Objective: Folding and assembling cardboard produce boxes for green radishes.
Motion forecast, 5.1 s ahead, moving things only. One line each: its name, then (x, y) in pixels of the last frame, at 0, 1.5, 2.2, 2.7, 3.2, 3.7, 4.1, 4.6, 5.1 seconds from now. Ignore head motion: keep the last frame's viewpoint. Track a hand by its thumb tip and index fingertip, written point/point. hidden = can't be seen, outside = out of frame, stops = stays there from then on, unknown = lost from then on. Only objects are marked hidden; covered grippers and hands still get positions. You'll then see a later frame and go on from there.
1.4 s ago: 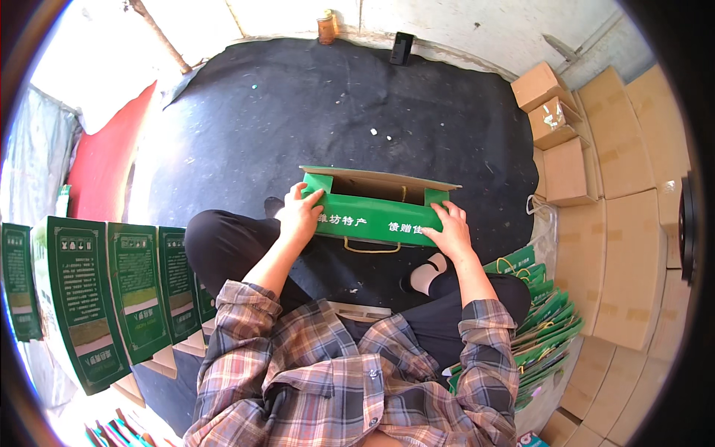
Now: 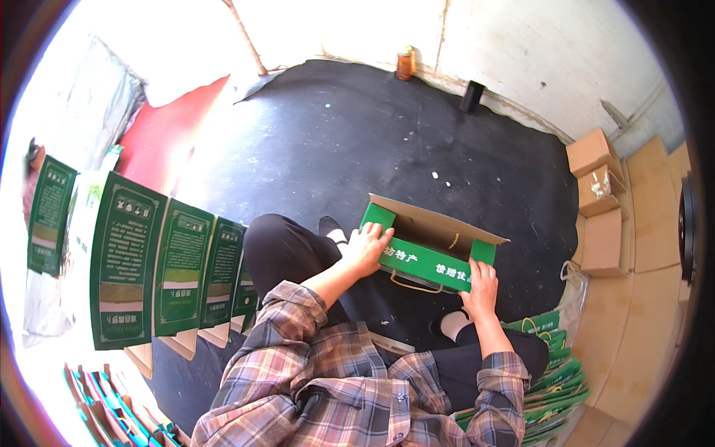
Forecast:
green and white radish box: (430, 248) (431, 247) (435, 199) (303, 88) (267, 174) (267, 179) stops
left hand: (378, 258)/(391, 230) (386, 260)/(402, 232) (396, 220)/(382, 214) (282, 115)/(296, 122) (266, 193)/(274, 196) (286, 214)/(274, 216) (291, 288)/(281, 281) (272, 294)/(270, 287) (285, 282)/(282, 278)
right hand: (465, 292)/(472, 261) (463, 293)/(472, 262) (517, 275)/(526, 254) (523, 271)/(526, 255) (517, 279)/(519, 265) (511, 275)/(513, 261) (506, 269)/(509, 258) (515, 273)/(516, 260) (515, 261)/(517, 249)

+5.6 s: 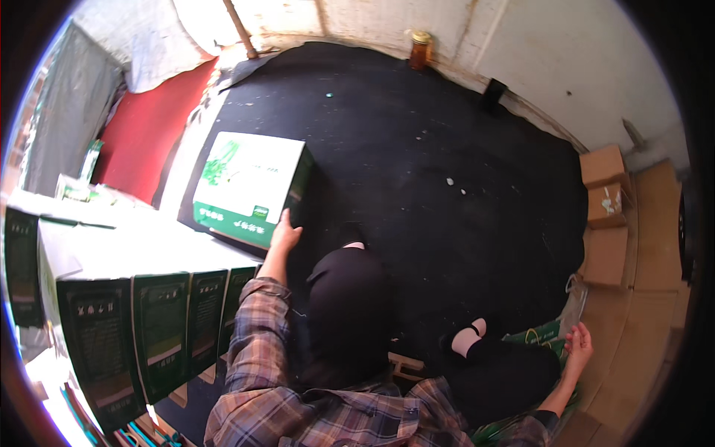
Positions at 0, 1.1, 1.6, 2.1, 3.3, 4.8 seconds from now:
green and white radish box: (252, 187) (259, 209) stops
green and white radish box: hidden outside outside outside (594, 375) (502, 303)
left hand: (301, 229)/(284, 207) (407, 252)/(419, 238) (382, 246)/(388, 234) (372, 234)/(376, 224) (398, 214)/(431, 227) (361, 213)/(381, 206)
right hand: (578, 331)/(580, 322) outside outside outside outside/(561, 431) (571, 290)/(568, 283)

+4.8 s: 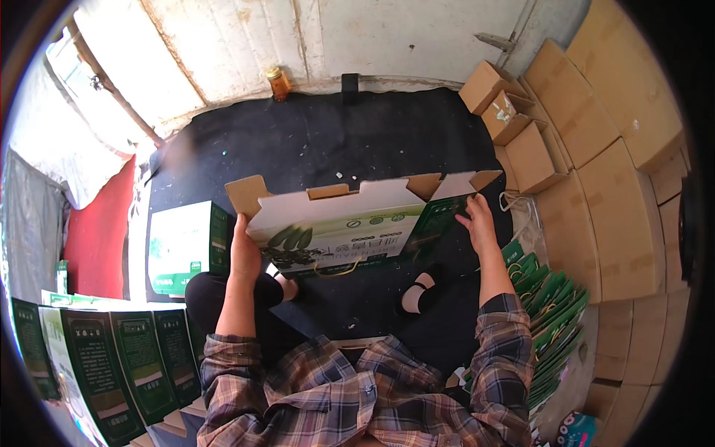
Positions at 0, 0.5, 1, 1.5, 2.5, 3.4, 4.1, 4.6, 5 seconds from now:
green and white radish box: (357, 227) (364, 234) (372, 233) (337, 229) (345, 247) (336, 237) (346, 234) (346, 235) (352, 266)
left hand: (241, 216)/(258, 208) (291, 249)/(291, 238) (300, 254)/(302, 245) (246, 227)/(247, 219) (299, 246)/(306, 244) (255, 252)/(258, 221) (318, 263)/(314, 234) (322, 270)/(317, 244) (265, 227)/(273, 234)
right hand: (470, 197)/(466, 194) (451, 211)/(470, 191) (445, 210)/(477, 187) (440, 237)/(442, 204) (442, 250)/(442, 218) (416, 245)/(413, 235) (402, 264)/(399, 229) (401, 264)/(400, 239) (435, 226)/(429, 238)

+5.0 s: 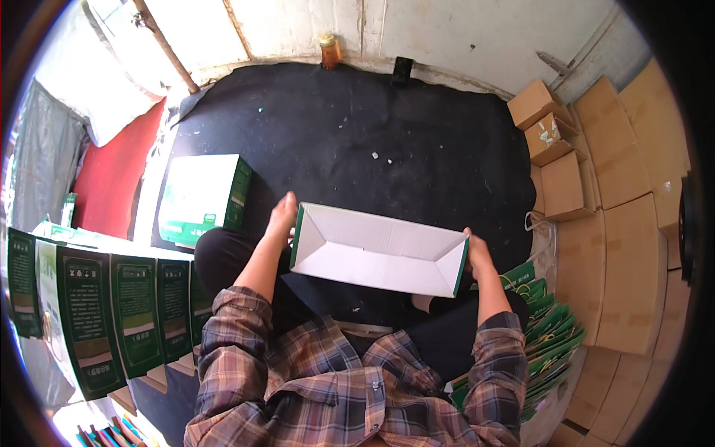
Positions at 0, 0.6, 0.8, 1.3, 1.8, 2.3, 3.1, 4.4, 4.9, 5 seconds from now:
green and white radish box: (378, 250) (390, 203) (386, 206) (385, 221) (383, 229) (385, 225) (380, 225) (278, 112) (178, 185) (187, 188)
left hand: (293, 192)/(300, 201) (298, 195)/(305, 190) (305, 215)/(308, 208) (312, 208)/(306, 210) (329, 250)/(320, 197) (331, 232)/(325, 202) (333, 245)/(344, 216) (266, 138)/(262, 144) (186, 207)/(196, 210) (185, 220)/(195, 219)
right hand: (464, 229)/(455, 239) (473, 222)/(465, 222) (453, 240)/(448, 237) (462, 238)/(456, 243) (438, 256)/(451, 230) (456, 219)/(450, 222) (427, 262)/(427, 230) (519, 246)/(522, 228) (536, 286)/(533, 283) (536, 286)/(530, 284)

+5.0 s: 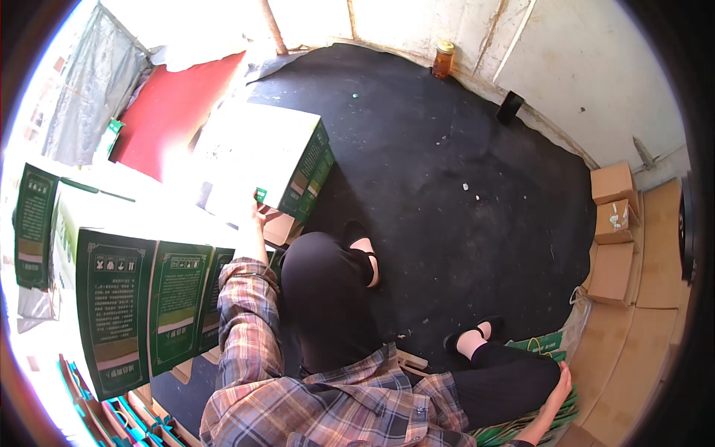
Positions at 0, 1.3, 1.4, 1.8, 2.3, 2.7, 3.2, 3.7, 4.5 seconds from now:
green and white radish box: (263, 159) (321, 162) stops
green and white radish box: hidden hidden hidden outside outside outside outside outside (527, 324)
left hand: (248, 190)/(259, 191) (259, 215)/(257, 203) (246, 146)/(242, 131) (395, 185)/(406, 168) (400, 194)/(407, 189) (396, 210)/(403, 207) (397, 219)/(403, 216) (412, 232)/(418, 229) (368, 186)/(396, 187)
right hand: (568, 368)/(563, 363) (489, 402)/(483, 392) (481, 384)/(474, 375) (478, 360)/(470, 353) outside outside outside outside (535, 432)/(543, 400)

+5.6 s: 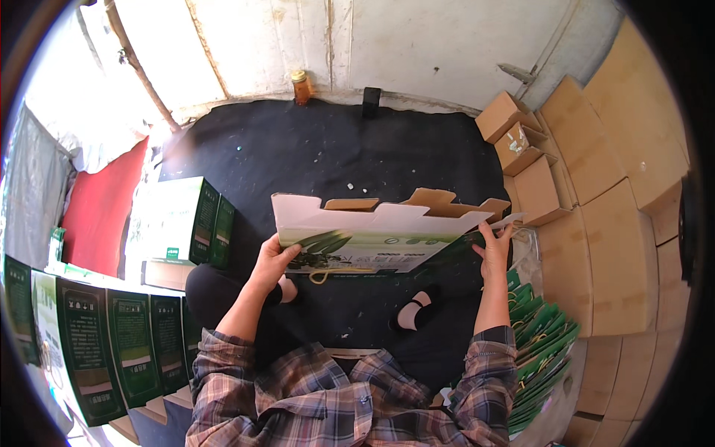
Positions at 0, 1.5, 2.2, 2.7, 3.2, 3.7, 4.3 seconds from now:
green and white radish box: (385, 235) (362, 238) (355, 237) (354, 236) (359, 243) (361, 241) (357, 293)
left hand: (300, 247)/(303, 238) (296, 240)/(275, 207) (302, 246)/(283, 209) (303, 247)/(310, 238) (302, 234)/(299, 221) (325, 231)/(319, 203) (302, 244)/(302, 254)
right hand: (483, 221)/(507, 217) (450, 235)/(458, 204) (419, 239)/(417, 212) (413, 241)/(433, 198) (413, 246)/(421, 227) (407, 245)/(419, 216) (426, 257)/(422, 271)

